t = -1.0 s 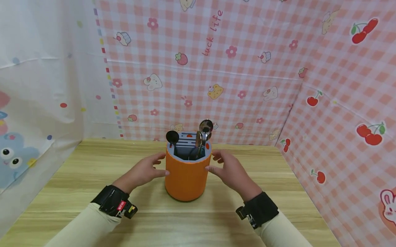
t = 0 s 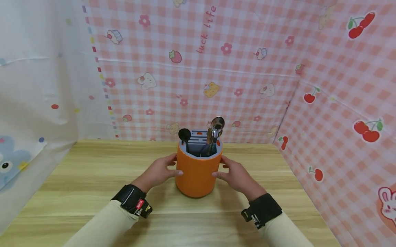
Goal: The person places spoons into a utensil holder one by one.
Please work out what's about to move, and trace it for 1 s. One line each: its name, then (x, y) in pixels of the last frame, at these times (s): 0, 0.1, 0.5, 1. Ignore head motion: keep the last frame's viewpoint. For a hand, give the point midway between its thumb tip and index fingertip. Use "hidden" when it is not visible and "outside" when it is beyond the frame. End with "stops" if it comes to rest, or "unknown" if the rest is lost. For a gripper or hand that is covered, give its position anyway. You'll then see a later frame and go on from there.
orange utensil holder with spoons: (198, 169) (204, 167) (226, 162) (245, 157)
left hand: (182, 160) (188, 159) (210, 157) (230, 155)
right hand: (212, 162) (218, 161) (238, 162) (253, 173)

